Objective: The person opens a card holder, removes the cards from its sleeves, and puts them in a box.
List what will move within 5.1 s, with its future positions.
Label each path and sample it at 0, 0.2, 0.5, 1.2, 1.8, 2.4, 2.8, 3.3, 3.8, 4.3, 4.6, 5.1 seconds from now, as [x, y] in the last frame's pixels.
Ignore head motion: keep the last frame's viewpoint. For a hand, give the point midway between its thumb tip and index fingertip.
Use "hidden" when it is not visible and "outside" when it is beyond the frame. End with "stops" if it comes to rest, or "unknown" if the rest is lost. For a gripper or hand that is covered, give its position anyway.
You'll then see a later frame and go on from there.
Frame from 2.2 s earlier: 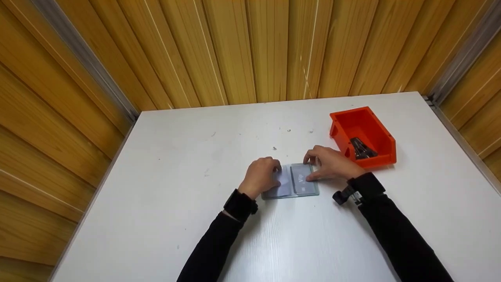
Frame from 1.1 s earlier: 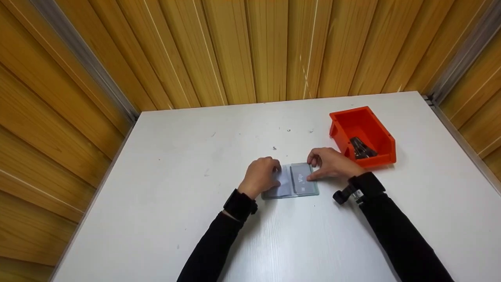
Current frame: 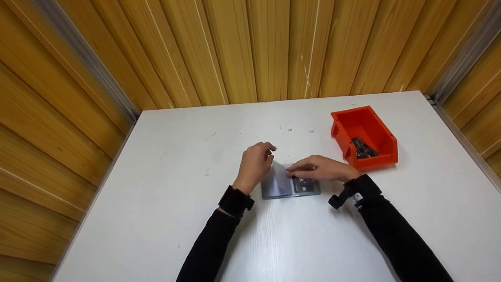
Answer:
black VIP card: [305, 183] [305, 183] [305, 183] [302, 178] [302, 178] [301, 177] [298, 178] [285, 178] [280, 171] [278, 154] [279, 155] [290, 160]
left hand: [279, 159] [288, 171] [293, 181] [296, 172] [299, 178] [299, 178] [295, 179] [283, 180] [277, 172] [274, 156] [275, 157] [286, 163]
right hand: [295, 176] [297, 181] [304, 182] [307, 180] [307, 179] [308, 179] [308, 178] [307, 178] [307, 178] [306, 179] [303, 165] [302, 143]

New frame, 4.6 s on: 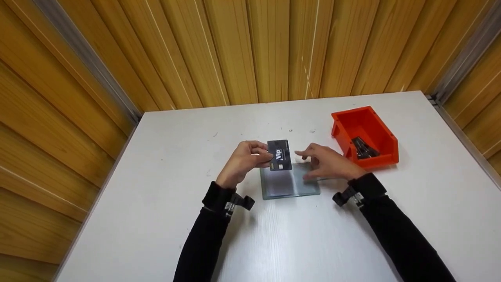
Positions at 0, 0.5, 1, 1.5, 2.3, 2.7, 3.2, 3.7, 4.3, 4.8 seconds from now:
black VIP card: [279, 155] [290, 161] [295, 166] [337, 137] [357, 142] [356, 142] [356, 142] [359, 146] [364, 151] [364, 151]
left hand: [275, 157] [286, 163] [294, 168] [287, 171] [283, 179] stops
right hand: [303, 166] [303, 143] [302, 152] [348, 123] [366, 129] [354, 143] [356, 146] [356, 148] [361, 131] [339, 129]

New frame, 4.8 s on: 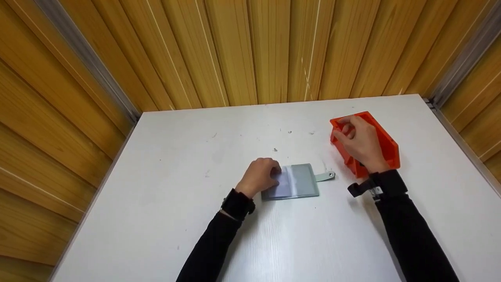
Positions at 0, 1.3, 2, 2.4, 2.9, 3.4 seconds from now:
left hand: [283, 180] [282, 180] [280, 171] [277, 162] [283, 183] [283, 173]
right hand: [339, 130] [309, 180] [301, 164] [294, 169] [296, 172] [298, 167]

